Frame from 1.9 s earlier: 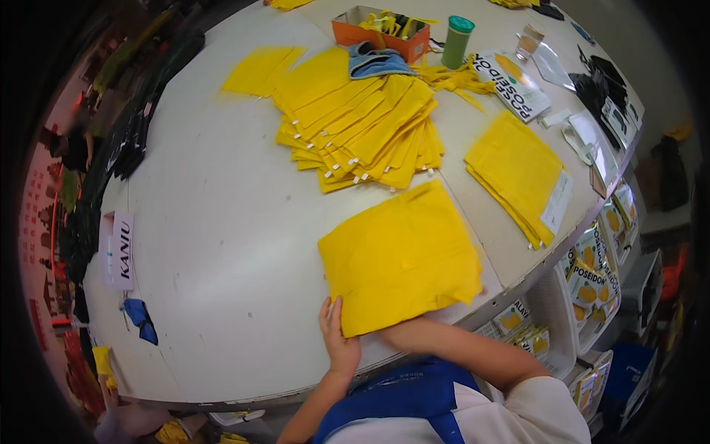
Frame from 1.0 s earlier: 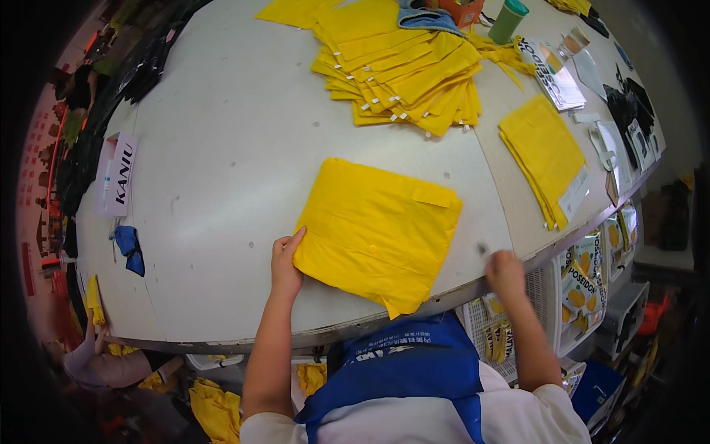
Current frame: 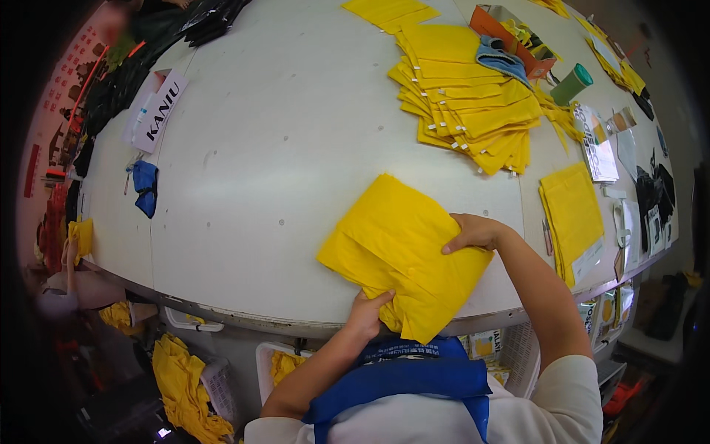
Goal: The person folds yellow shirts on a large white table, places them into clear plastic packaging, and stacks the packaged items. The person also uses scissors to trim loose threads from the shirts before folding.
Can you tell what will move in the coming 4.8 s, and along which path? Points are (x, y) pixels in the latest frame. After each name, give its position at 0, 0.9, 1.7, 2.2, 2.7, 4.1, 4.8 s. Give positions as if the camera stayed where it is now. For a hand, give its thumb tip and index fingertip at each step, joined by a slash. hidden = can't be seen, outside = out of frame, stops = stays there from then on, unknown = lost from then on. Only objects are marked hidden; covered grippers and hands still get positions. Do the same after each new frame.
folded yellow garment: (404, 255) (397, 249) (546, 366) (564, 357) (512, 247) (379, 260) (398, 259)
yellow HIMALAYA zip pouch: (572, 220) (572, 220) (572, 218) (642, 177) (350, 220) (311, 200) (358, 187)
stack of yellow pouches with white inserts: (570, 223) (570, 223) (568, 219) (644, 180) (350, 225) (327, 219) (327, 219)
left hand: (393, 291)/(390, 277) (409, 294)/(415, 287) (555, 272)/(560, 267) (639, 145)/(649, 152) (312, 283)/(325, 274) (307, 275)/(314, 251) (338, 292)/(320, 280)
right hand: (444, 254)/(433, 231) (424, 285)/(432, 242) (529, 384)/(538, 369) (546, 370)/(554, 355) (513, 283)/(522, 242) (411, 282)/(410, 228) (407, 274)/(425, 221)

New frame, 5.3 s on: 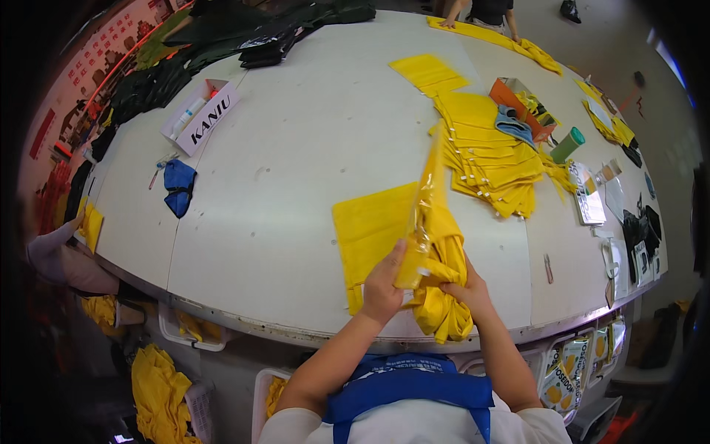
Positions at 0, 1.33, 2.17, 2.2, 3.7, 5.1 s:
folded yellow garment: (445, 280) (462, 299) (467, 301) (464, 301) (458, 287) (416, 313)
yellow HIMALAYA zip pouch: (430, 211) (461, 209) (474, 214) (473, 214) (460, 241) (406, 262)
left hand: (406, 272)/(402, 243) (433, 292)/(427, 271) (415, 322)/(418, 314) (410, 319)/(413, 310) (412, 318)/(421, 310) (404, 308)/(416, 309)
right hand: (445, 286)/(455, 252) (477, 272)/(458, 266) (495, 274)/(469, 264) (494, 274)/(468, 264) (463, 271)/(465, 254) (408, 286)/(404, 263)

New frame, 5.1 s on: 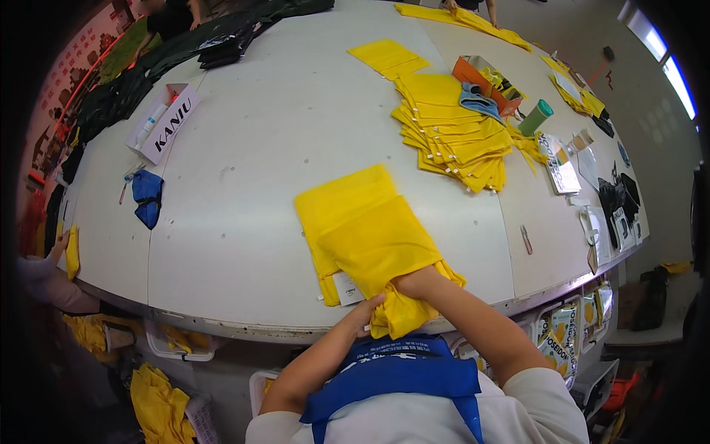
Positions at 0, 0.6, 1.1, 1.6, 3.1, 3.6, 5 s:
folded yellow garment: (397, 297) (392, 297) (388, 297) (387, 306) (374, 317) (357, 287) (383, 308)
yellow HIMALAYA zip pouch: (380, 246) (371, 251) (377, 250) (375, 254) (373, 260) (401, 270) (411, 308)
left hand: (384, 294)/(396, 293) (371, 291)/(385, 291) (384, 295)/(374, 281) (372, 307)/(358, 291) (359, 320)/(348, 295) (352, 234)/(343, 201) (365, 280)/(367, 279)

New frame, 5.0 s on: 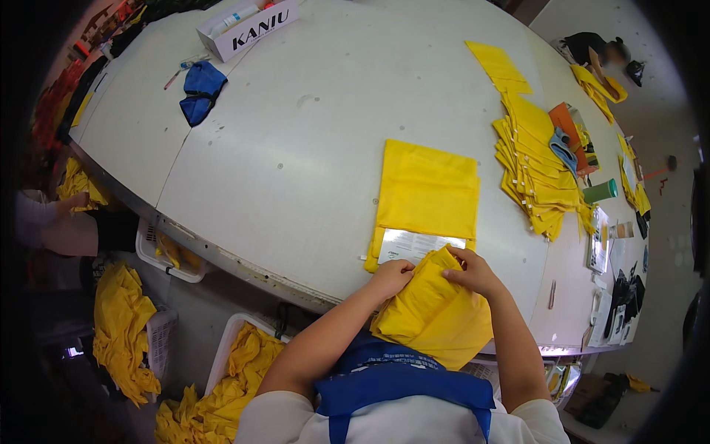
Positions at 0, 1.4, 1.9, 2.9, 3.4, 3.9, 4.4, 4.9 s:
folded yellow garment: (419, 305) (425, 316) (430, 314) (425, 320) (436, 284) (435, 280) (438, 272) (433, 274)
yellow HIMALAYA zip pouch: (446, 316) (450, 321) (455, 322) (453, 315) (458, 297) (456, 293) stops
left hand: (413, 271)/(413, 270) (429, 299)/(429, 298) (430, 287)/(427, 280) (430, 285)/(430, 280) (405, 303)/(398, 295) (398, 303)/(393, 296) (396, 306)/(390, 293) (397, 304)/(395, 284)
right hand: (444, 273)/(449, 251) (461, 296)/(457, 281) (465, 294)/(467, 279) (449, 273)/(465, 262) (411, 325)/(414, 310) (409, 315)/(417, 295) (403, 303)/(420, 282) (405, 310)/(412, 290)

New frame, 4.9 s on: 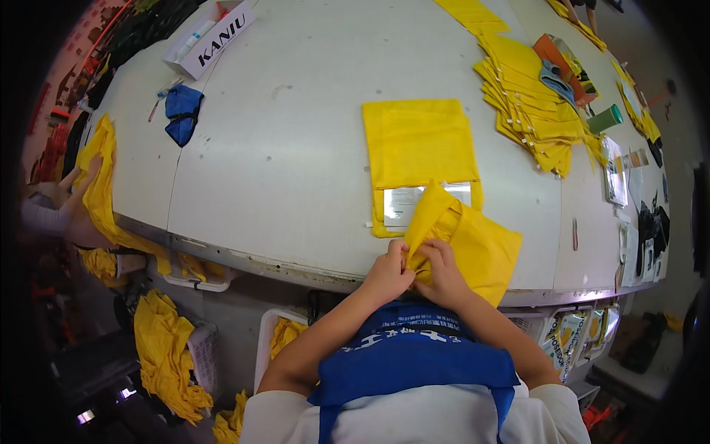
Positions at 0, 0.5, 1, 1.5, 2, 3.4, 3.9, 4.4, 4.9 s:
yellow HIMALAYA zip pouch: (463, 246) (461, 250) (464, 252) (466, 260) (464, 259) (465, 248) (457, 255) (478, 264) (529, 376)
left hand: (410, 269)/(403, 248) (411, 258)/(399, 241) (423, 253)/(418, 250) (442, 257)/(436, 256) (434, 256)/(431, 255) (417, 276)/(411, 277) (412, 285)/(406, 283) (442, 273)/(441, 241) (492, 379)/(514, 361)
right hand: (418, 274)/(421, 251) (418, 277)/(420, 251) (418, 289)/(421, 245) (440, 274)/(446, 246) (425, 309)/(425, 301) (424, 275)/(429, 271) (462, 201)/(466, 199) (448, 289)/(477, 269) (527, 407)/(534, 397)

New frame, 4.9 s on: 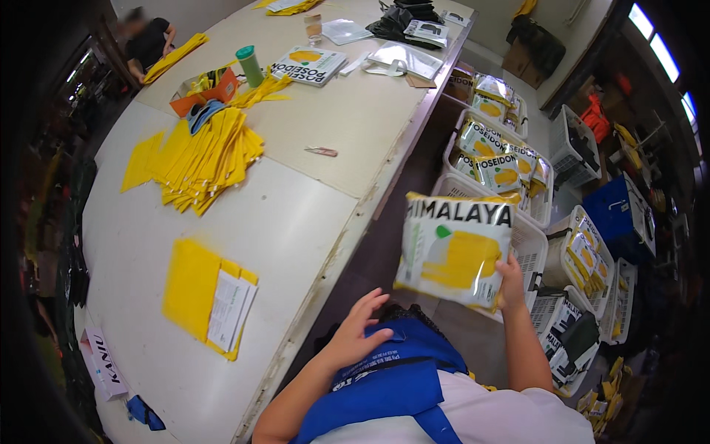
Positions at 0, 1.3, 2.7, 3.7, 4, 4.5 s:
loose yellow hooded garment: hidden (402, 396) hidden hidden hidden (106, 306)
left hand: (389, 333)/(388, 297) (400, 363)/(392, 370) outside unknown
right hand: (497, 262)/(493, 245) (392, 320)/(385, 316) unknown

